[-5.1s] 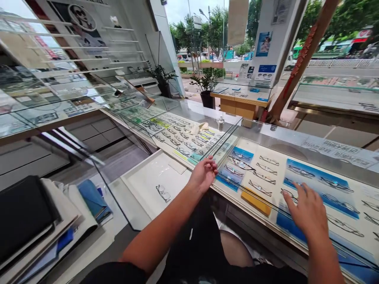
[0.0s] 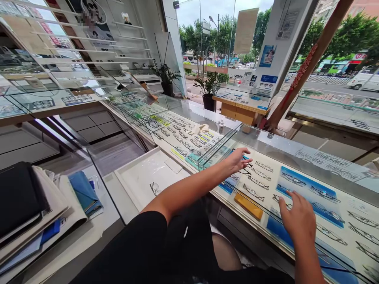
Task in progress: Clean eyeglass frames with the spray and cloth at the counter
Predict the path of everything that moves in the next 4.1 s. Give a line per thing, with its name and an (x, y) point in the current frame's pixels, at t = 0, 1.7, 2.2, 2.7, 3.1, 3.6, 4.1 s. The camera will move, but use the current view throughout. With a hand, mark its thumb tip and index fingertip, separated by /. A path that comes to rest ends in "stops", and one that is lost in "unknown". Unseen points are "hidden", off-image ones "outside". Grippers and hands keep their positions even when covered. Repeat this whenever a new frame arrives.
dark slim-framed eyeglasses: hidden hidden (173, 136) (165, 137) (155, 137) (244, 151) hidden

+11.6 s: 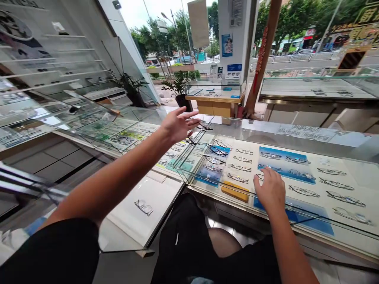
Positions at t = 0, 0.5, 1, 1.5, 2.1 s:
dark oval-framed eyeglasses: (198, 131) (232, 126) (234, 133) stops
left hand: (187, 107)/(199, 113) (229, 114)/(236, 118) (231, 118)/(237, 124) (232, 118)/(237, 125) (205, 177)/(203, 183)

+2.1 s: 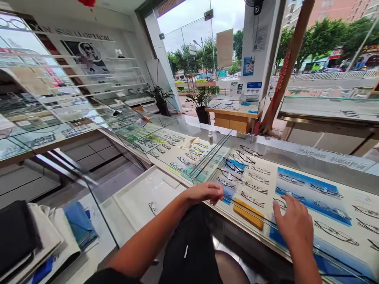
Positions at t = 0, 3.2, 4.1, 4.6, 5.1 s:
thin wire-framed eyeglasses: hidden (186, 143) (152, 168) (193, 143) (260, 141)
left hand: (224, 194)/(221, 200) (182, 136)/(185, 140) (140, 158)/(144, 159) (186, 137)/(191, 136) (264, 132)/(264, 136)

